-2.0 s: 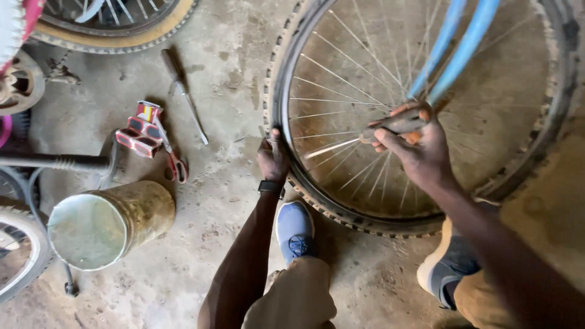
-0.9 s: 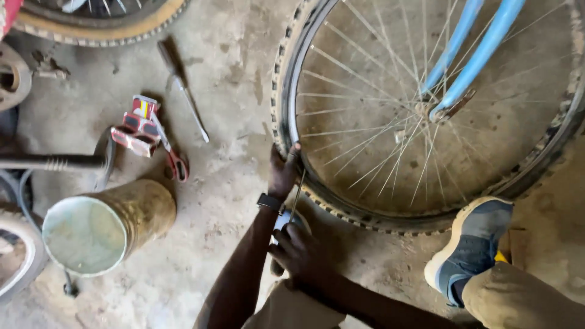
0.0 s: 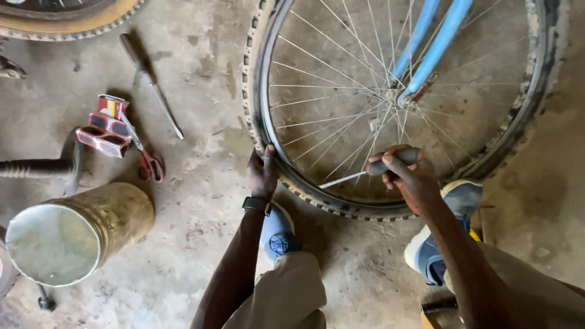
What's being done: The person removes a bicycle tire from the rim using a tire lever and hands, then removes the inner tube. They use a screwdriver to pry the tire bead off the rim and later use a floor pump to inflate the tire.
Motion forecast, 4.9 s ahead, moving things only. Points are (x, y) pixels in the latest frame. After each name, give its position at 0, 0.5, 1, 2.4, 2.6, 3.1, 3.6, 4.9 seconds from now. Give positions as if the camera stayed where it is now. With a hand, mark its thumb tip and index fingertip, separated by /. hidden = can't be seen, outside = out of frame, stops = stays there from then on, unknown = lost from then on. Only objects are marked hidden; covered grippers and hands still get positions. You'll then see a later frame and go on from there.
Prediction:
screwdriver with grey and orange handle: (370, 170) (370, 177) (354, 169) (393, 166) (392, 173) (394, 174) (371, 237) (349, 270)
spoked bicycle wheel with knobby black tire: (396, 95) (397, 97) (396, 103) (394, 106) (401, 107) (401, 106) (407, 108) (398, 114)
left hand: (269, 146)/(271, 156) (269, 148)/(271, 159) (275, 153)/(276, 159) (301, 181)/(289, 174) (297, 181)/(289, 175) (294, 185)/(290, 179) (302, 190)/(300, 179) (336, 217)/(329, 236)
right hand: (387, 156)/(387, 154) (379, 168)/(380, 166) (370, 159)/(370, 160) (401, 151)/(406, 154) (390, 158)/(396, 160) (391, 168)/(394, 166) (356, 238)/(356, 232) (344, 295)/(346, 287)

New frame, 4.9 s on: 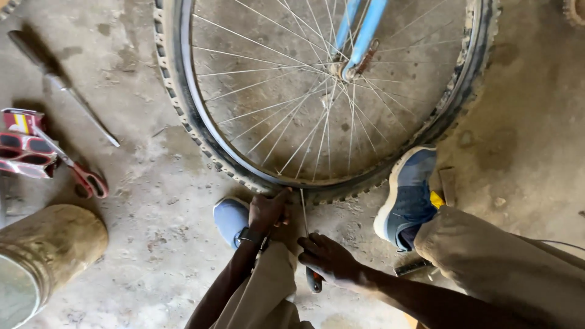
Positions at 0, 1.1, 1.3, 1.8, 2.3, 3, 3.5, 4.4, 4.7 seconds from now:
screwdriver with grey and orange handle: (309, 242) (489, 83) (485, 111) (464, 162) (370, 128) (299, 130) (302, 172) (285, 237) (289, 237)
spoked bicycle wheel with knobby black tire: (340, 70) (335, 55) (339, 60) (332, 76) (342, 72) (338, 72) (338, 74) (337, 72) (333, 75)
left hand: (289, 193)/(284, 213) (289, 188)/(276, 206) (278, 183)/(259, 196) (232, 165)/(209, 159) (237, 162)/(217, 153) (233, 163)/(214, 154) (233, 163)/(218, 158) (257, 182)/(248, 178) (262, 188)/(265, 196)
right hand: (307, 267)/(306, 261) (467, 52)/(486, 38) (448, 78)/(465, 67) (437, 161)/(447, 163) (374, 158)/(383, 148) (302, 131)/(302, 111) (305, 184)/(305, 164) (290, 260)/(277, 252) (297, 268)/(283, 253)

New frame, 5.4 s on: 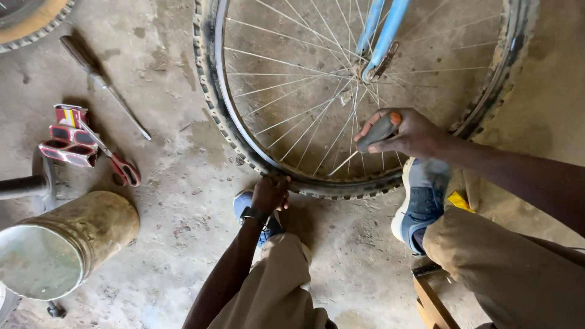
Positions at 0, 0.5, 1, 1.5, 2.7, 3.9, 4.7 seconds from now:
screwdriver with grey and orange handle: (362, 147) (360, 150) (336, 225) (333, 247) (369, 139) (388, 206) (387, 144)
left hand: (289, 180)/(287, 195) (291, 181)/(289, 192) (293, 183)/(288, 194) (292, 185)/(291, 194) (307, 182)/(297, 192) (307, 189)/(303, 196) (309, 189)/(304, 196)
right hand: (367, 152)/(361, 134) (365, 152)/(359, 138) (341, 243)/(334, 238) (336, 266)/(331, 262) (362, 138)/(361, 128) (389, 216)/(377, 205) (383, 140)/(383, 138)

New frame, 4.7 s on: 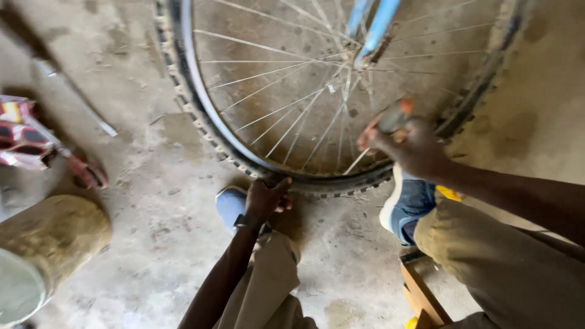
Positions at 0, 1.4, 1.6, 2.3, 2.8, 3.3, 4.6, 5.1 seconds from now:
screwdriver with grey and orange handle: (376, 139) (358, 221) (355, 226) (367, 150) (360, 168) (341, 230) (374, 182) (380, 204)
left hand: (292, 183)/(288, 190) (293, 183)/(288, 192) (293, 182)/(287, 193) (295, 183)/(287, 197) (295, 183)/(286, 196) (298, 180)/(284, 195) (313, 207)/(321, 191) (314, 204)/(319, 188)
right hand: (372, 134)/(372, 131) (363, 235)/(346, 223) (360, 242)/(346, 232) (358, 156)/(353, 156) (353, 179)/(345, 180) (339, 243)/(334, 238) (390, 199)/(377, 190) (397, 217)/(386, 199)

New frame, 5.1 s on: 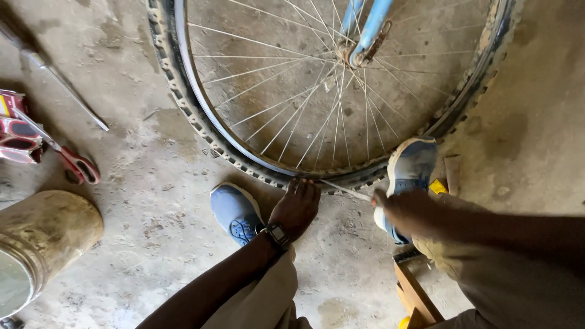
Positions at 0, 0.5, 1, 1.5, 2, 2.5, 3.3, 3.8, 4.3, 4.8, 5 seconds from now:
screwdriver with grey and orange handle: (375, 200) (342, 226) (374, 208) (411, 155) (400, 135) (383, 114) (396, 142) (409, 152) (386, 153) (372, 157) (379, 191)
left hand: (310, 201)/(314, 184) (311, 204)/(314, 184) (311, 207)/(316, 185) (309, 206)/(315, 183) (309, 207)/(313, 188) (312, 187)/(314, 184) (302, 192)/(305, 180) (303, 197)/(306, 181) (308, 194)/(311, 180) stops
right hand: (390, 213)/(380, 195) (340, 253)/(344, 242) (382, 231)/(376, 223) (437, 184)/(420, 160) (435, 133)/(412, 114) (396, 132)/(402, 110) (422, 145)/(423, 127) (438, 157)/(425, 138) (412, 149)/(394, 140) (387, 160)/(381, 155) (382, 203)/(382, 194)

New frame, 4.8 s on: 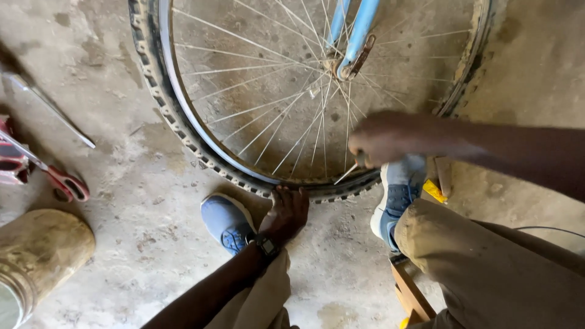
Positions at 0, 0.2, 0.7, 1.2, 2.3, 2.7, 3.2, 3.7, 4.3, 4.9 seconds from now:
screwdriver with grey and orange handle: (359, 162) (367, 196) (351, 230) (350, 237) (388, 172) (428, 140) (398, 140) (399, 136) (389, 129) (405, 165)
spoked bicycle wheel with knobby black tire: (335, 67) (337, 66) (349, 59) (341, 64) (339, 62) (330, 60) (341, 56) (340, 60) (340, 56) (345, 54)
left hand: (299, 199)/(301, 185) (301, 197)/(301, 185) (303, 198)/(309, 188) (307, 199)/(312, 187) (317, 209)/(330, 193) (319, 208)/(321, 197) (317, 218)/(331, 189) (317, 215)/(332, 190) stops
right hand: (374, 165)/(369, 160) (371, 208)/(371, 198) (347, 267)/(353, 224) (348, 257)/(352, 239) (405, 171)/(400, 168) (433, 155)/(435, 137) (410, 144)/(407, 136) (405, 135)/(402, 130) (394, 122)/(394, 125) (397, 179)/(409, 184)

